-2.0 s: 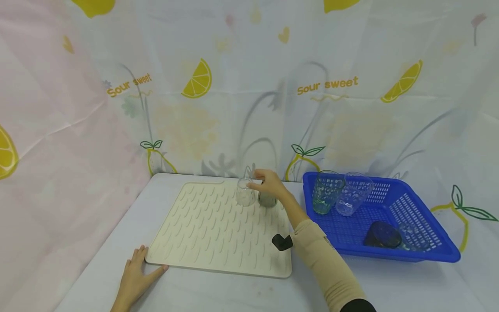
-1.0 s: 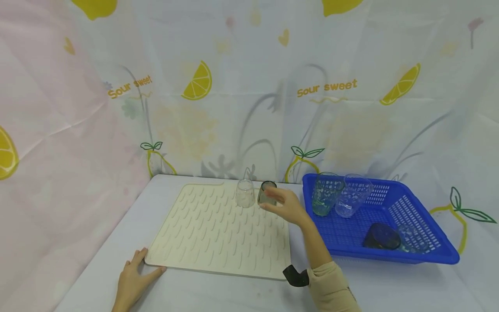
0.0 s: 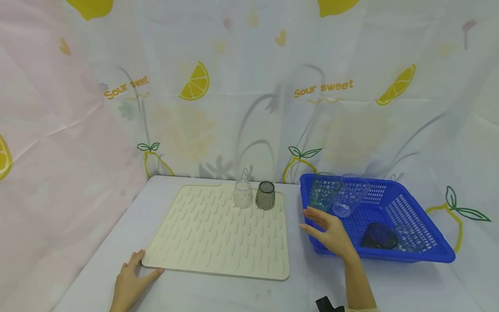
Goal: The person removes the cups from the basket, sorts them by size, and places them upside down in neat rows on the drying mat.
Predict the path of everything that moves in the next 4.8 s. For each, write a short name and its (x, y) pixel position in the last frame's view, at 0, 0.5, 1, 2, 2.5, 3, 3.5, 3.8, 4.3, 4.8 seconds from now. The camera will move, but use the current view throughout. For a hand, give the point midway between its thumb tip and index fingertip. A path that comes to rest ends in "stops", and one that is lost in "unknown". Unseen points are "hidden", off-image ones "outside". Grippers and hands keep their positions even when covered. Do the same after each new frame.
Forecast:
amber drinking glass: (379, 237) (379, 237) (379, 237) (379, 237) (379, 237) (378, 235) (372, 235) (368, 235) (364, 234) (363, 227)
right hand: (300, 218) (319, 222) (335, 223) (372, 224) (377, 225) (375, 229) (366, 231) (363, 232) (364, 235) (362, 224)

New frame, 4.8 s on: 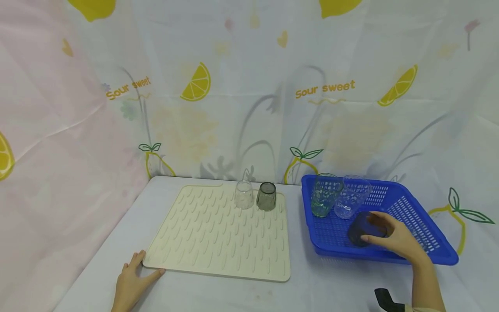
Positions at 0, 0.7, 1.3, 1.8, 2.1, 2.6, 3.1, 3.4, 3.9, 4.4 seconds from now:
amber drinking glass: (365, 229) (360, 217) (339, 213) (320, 211) (308, 211) (293, 211) (278, 214) (274, 214) stops
left hand: (146, 263) (148, 258) (179, 234) (212, 222) (230, 216) (253, 210) (267, 209) (266, 208) (268, 206) (268, 205)
right hand: (363, 225) (360, 213) (337, 209) (316, 207) (304, 206) (289, 207) (275, 209) (272, 209) (275, 206) (271, 213)

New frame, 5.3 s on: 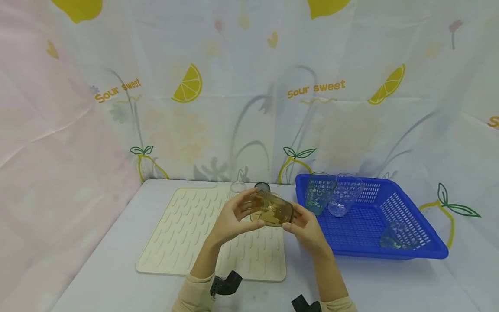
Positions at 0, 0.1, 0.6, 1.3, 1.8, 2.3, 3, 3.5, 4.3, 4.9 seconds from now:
amber drinking glass: (271, 210) (273, 210) (275, 214) (273, 218) (272, 215) (264, 208) (244, 212) (227, 209) (210, 204) (206, 200)
left hand: (257, 205) (258, 207) (263, 219) (269, 233) (263, 227) (228, 244) (164, 263) (145, 270) unknown
right hand: (276, 214) (280, 213) (282, 207) (266, 212) (266, 208) (257, 202) (236, 204) (220, 200) (200, 198) (196, 195)

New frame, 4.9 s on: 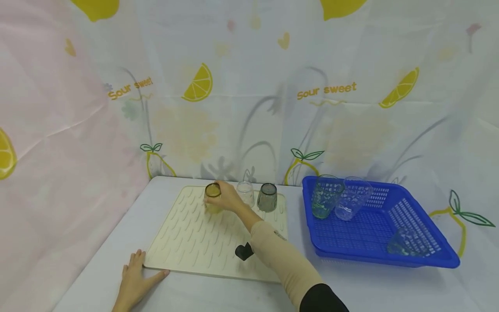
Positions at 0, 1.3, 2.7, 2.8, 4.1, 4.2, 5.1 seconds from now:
right hand: (203, 193) (214, 188) (229, 196) (232, 197) (302, 218) (308, 218) (381, 231)

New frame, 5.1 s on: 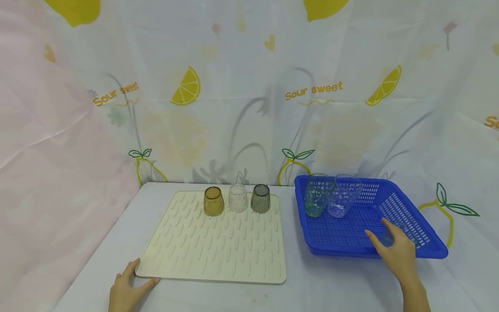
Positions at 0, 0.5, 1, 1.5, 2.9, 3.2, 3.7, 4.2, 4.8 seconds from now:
pale green clear drinking glass: (396, 233) (396, 233) (396, 235) (390, 235) (356, 226) (342, 224) (315, 222) (296, 220) (279, 221)
left hand: (142, 272) (142, 271) (142, 272) (142, 271) (195, 234) (210, 229) (238, 222) (260, 220) (270, 218)
right hand: (372, 226) (394, 226) (394, 230) (388, 234) (356, 218) (342, 218) (314, 217) (293, 217) (276, 217)

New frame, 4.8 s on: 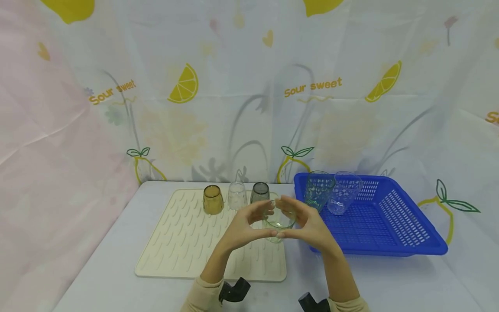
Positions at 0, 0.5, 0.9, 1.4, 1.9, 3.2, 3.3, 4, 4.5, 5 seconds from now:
pale green clear drinking glass: (278, 219) (274, 221) (274, 217) (274, 214) (277, 217) (271, 224) (271, 222) (263, 217) (253, 213) (238, 214)
left hand: (269, 217) (271, 217) (270, 211) (263, 210) (264, 220) (261, 233) (254, 235) (188, 258) (141, 277) (140, 277)
right hand: (276, 215) (273, 214) (266, 228) (275, 224) (287, 215) (268, 215) (267, 214) (258, 210) (247, 208) (231, 208)

